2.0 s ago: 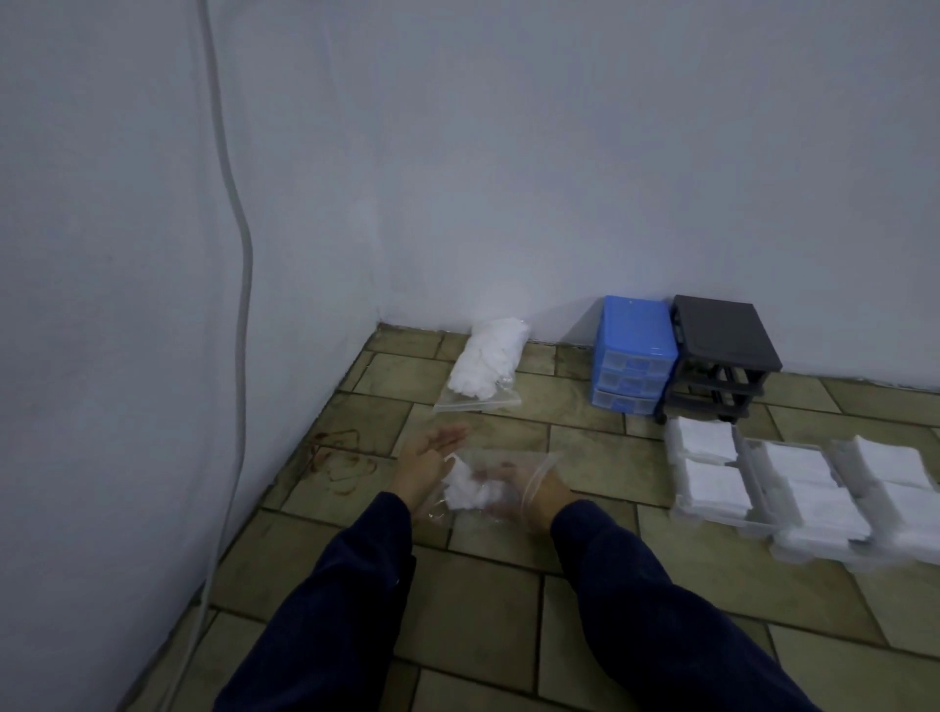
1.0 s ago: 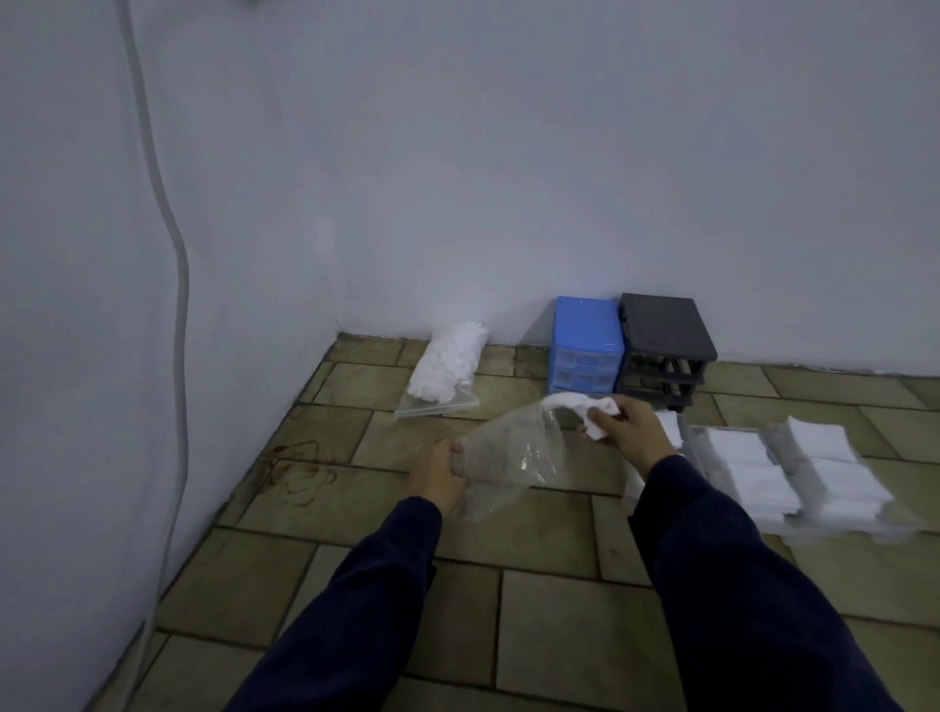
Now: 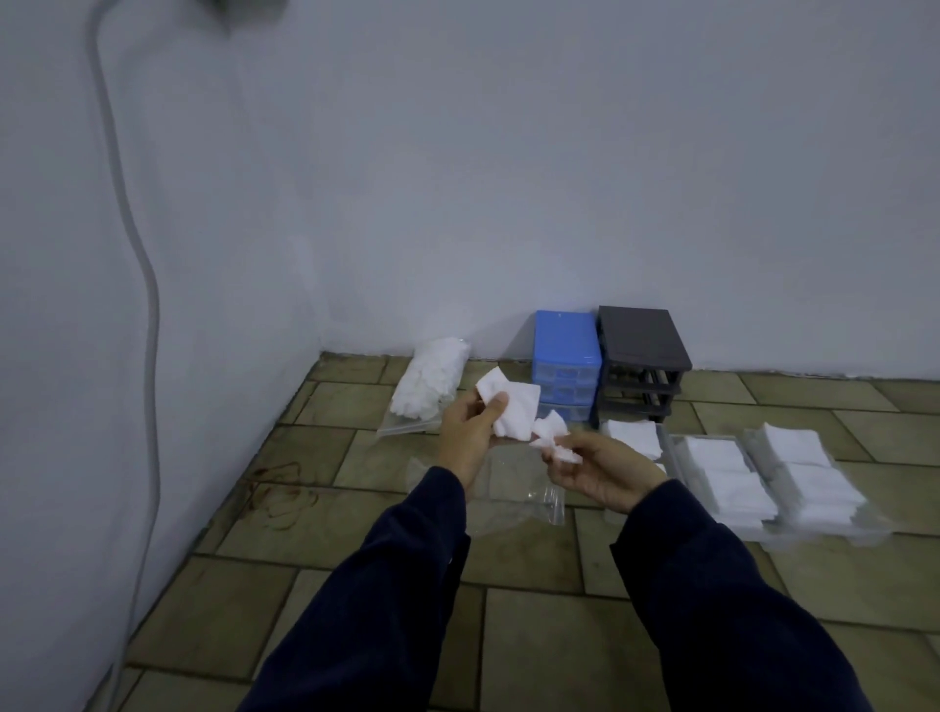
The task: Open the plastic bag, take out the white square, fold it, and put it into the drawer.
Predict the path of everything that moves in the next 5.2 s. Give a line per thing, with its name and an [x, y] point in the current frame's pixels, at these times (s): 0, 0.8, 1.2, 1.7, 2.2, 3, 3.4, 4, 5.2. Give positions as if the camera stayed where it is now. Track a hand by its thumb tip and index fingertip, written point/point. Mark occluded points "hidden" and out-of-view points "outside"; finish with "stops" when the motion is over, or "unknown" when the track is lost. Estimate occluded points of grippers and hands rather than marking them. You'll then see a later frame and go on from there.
white cotton squares: [513, 407] [499, 434] [508, 433] [514, 446] [533, 444] [633, 450] [618, 471] [648, 459] [626, 449]
left hand: [502, 398]/[508, 390] [491, 419]/[492, 415] [488, 423]/[489, 415] [499, 439]/[509, 430] [524, 429]/[530, 429] [618, 449]/[610, 434] [599, 448]/[591, 446] [602, 445]/[621, 448] [608, 434]/[599, 419]
right hand: [548, 442]/[536, 432] [523, 447]/[512, 460] [532, 427]/[533, 434] [524, 419]/[528, 422] [545, 423]/[552, 424] [650, 440]/[653, 448] [659, 484]/[643, 471] [647, 449]/[654, 446] [634, 441]/[648, 461]

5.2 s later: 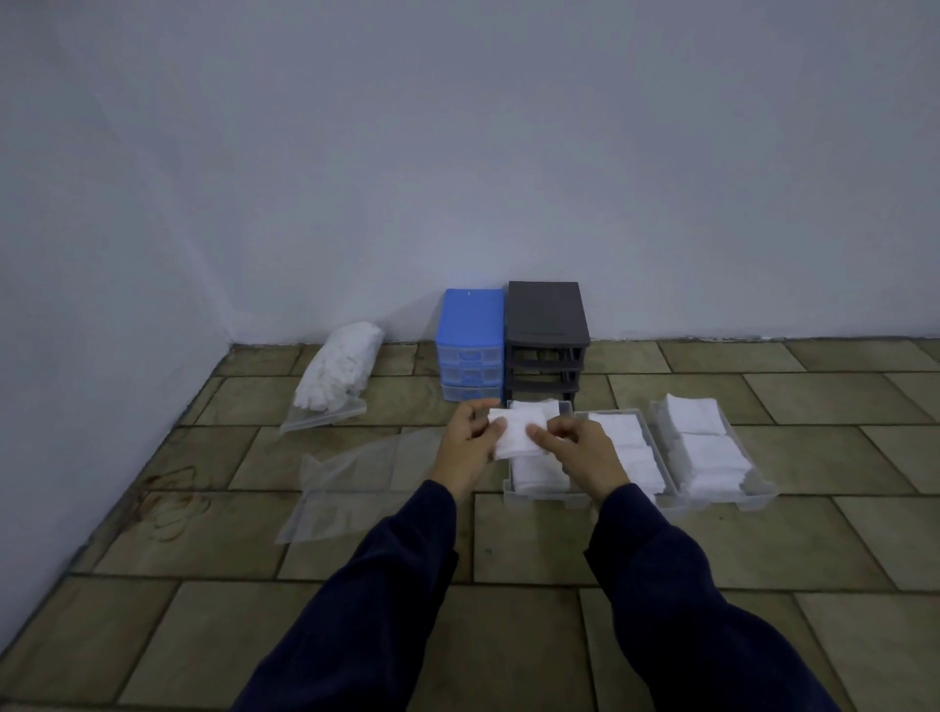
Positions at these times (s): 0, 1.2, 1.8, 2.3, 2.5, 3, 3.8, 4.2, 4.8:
white cotton squares: [519, 433] [546, 448] [608, 432] [648, 401] [635, 411] [617, 425] [637, 424] stops
left hand: [502, 419]/[497, 403] [524, 448]/[523, 431] [587, 428]/[593, 416] [609, 391]/[600, 390] [605, 408]/[585, 392] [567, 404]/[563, 398] [570, 429]/[554, 392] [570, 436]/[545, 399] [564, 409]/[536, 377]
right hand: [527, 424]/[539, 445] [560, 442]/[554, 421] [598, 423]/[615, 402] [642, 392]/[656, 382] [633, 405]/[653, 400] [611, 423]/[614, 415] unknown

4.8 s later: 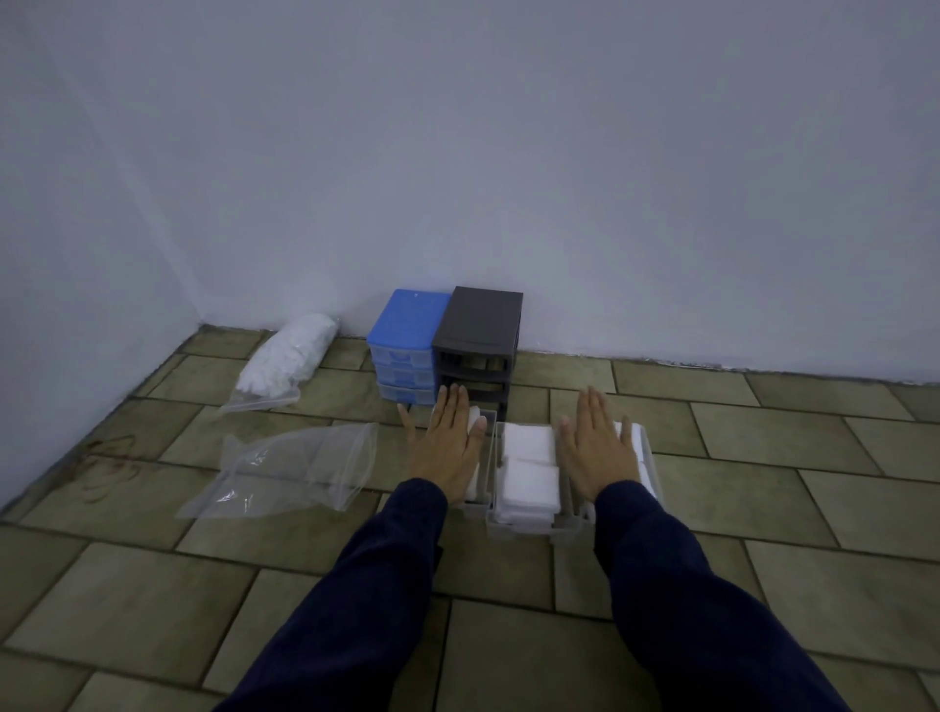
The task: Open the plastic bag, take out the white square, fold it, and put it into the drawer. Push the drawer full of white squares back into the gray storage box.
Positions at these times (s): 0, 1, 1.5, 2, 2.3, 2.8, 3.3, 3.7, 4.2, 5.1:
clear drawer of white squares: [463, 461] [463, 461] [463, 461] [463, 449] [456, 431] [456, 407] [454, 398] [459, 398] [465, 395] [476, 391]
clear drawer of white squares: [529, 477] [529, 477] [541, 476] [494, 461] [428, 440] stops
left hand: [477, 419]/[459, 384] [420, 439]/[415, 428] [445, 450]/[444, 466] [432, 446]/[428, 461] [421, 425]/[418, 445] [420, 403]/[416, 423] [420, 388]/[427, 401] [427, 390]/[435, 401] [434, 387]/[437, 390] [485, 368]/[487, 341]
right hand: [564, 417]/[584, 388] [481, 457]/[500, 407] [504, 471]/[520, 413] unknown

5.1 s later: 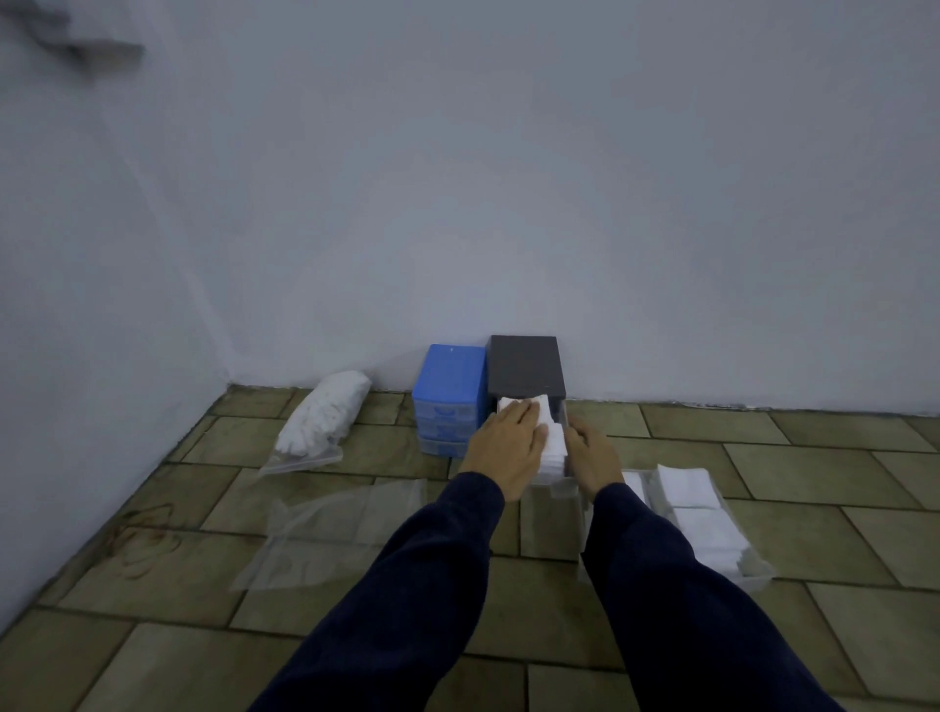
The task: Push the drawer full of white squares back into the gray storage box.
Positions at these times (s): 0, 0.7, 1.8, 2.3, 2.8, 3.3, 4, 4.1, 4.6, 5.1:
clear drawer of white squares: [535, 443] [533, 444] [529, 434] [524, 434] [523, 428] [526, 419] [526, 420] [527, 419] [524, 412] [524, 410]
left hand: [540, 421]/[535, 393] [539, 427]/[534, 394] [522, 416]/[519, 405] [527, 459]/[519, 416] [513, 438]/[521, 400] [506, 431]/[516, 396] [494, 448]/[511, 412] [492, 447]/[513, 404] [505, 409]/[508, 390] [502, 400]/[503, 381]
right hand: [563, 427]/[550, 437] [562, 424]/[550, 439] [547, 408]/[550, 426] [541, 498]/[527, 440] [553, 476]/[536, 432] [552, 458]/[540, 419] [550, 455]/[544, 428] [560, 475]/[549, 440] [541, 410]/[545, 382] [542, 403]/[541, 383]

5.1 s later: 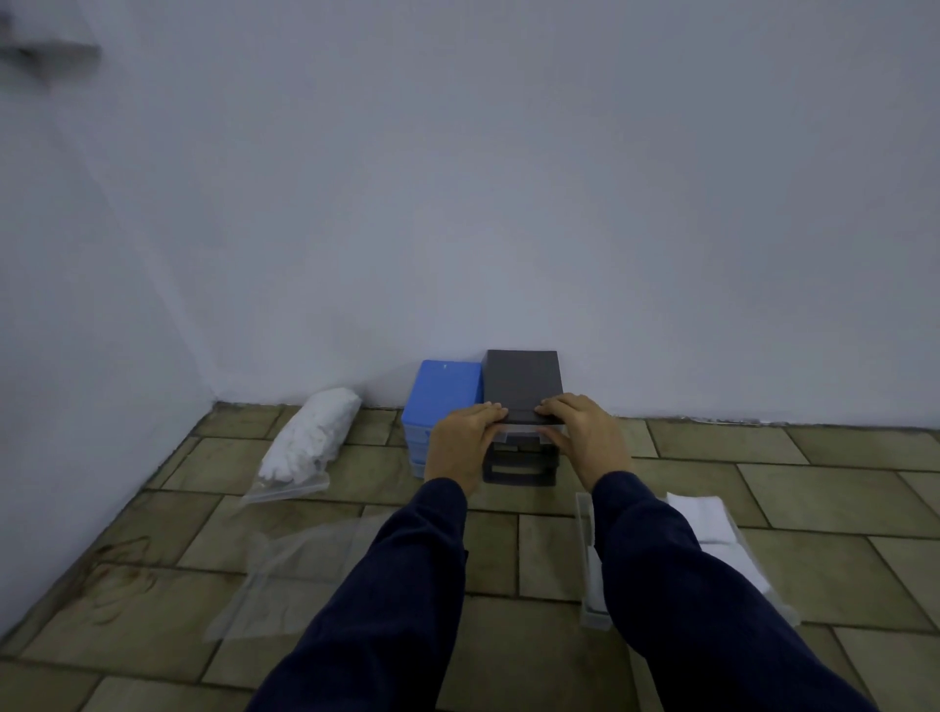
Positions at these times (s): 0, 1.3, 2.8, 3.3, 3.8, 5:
clear drawer of white squares: [595, 565] [584, 551] [525, 493] stops
left hand: [498, 424]/[499, 403] [556, 528]/[560, 523] [489, 473]/[484, 479] [487, 461]/[483, 474] [487, 464]/[484, 466] [508, 482]/[507, 449]
right hand: [541, 427]/[540, 405] [580, 541]/[584, 490] [507, 504]/[508, 454] [502, 501]/[503, 448] [511, 496]/[509, 449] [542, 489]/[545, 451]

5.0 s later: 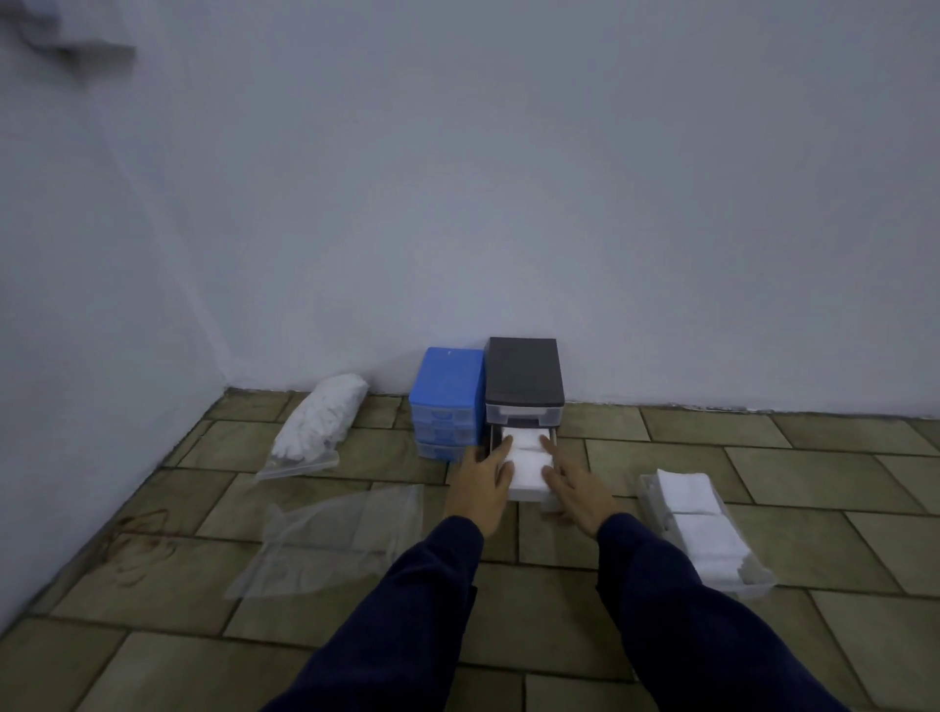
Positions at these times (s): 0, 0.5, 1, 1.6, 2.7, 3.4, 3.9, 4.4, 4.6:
clear drawer of white squares: [526, 464] [526, 458] [523, 455] [523, 450] [522, 445] [521, 435] stops
left hand: [509, 458]/[508, 429] [509, 444]/[506, 421] [505, 438]/[482, 436] [509, 434]/[503, 435] [512, 454]/[504, 413] [474, 459]/[481, 414] [483, 438]/[489, 387] [489, 458]/[502, 395] [561, 503]/[569, 455]
right hand: [540, 465]/[543, 431] [544, 448]/[541, 425] [534, 446]/[559, 445] [537, 439]/[555, 447] [538, 461]/[534, 420] [544, 457]/[557, 425] [541, 457]/[538, 396] [575, 448]/[573, 392] [612, 470]/[603, 433]

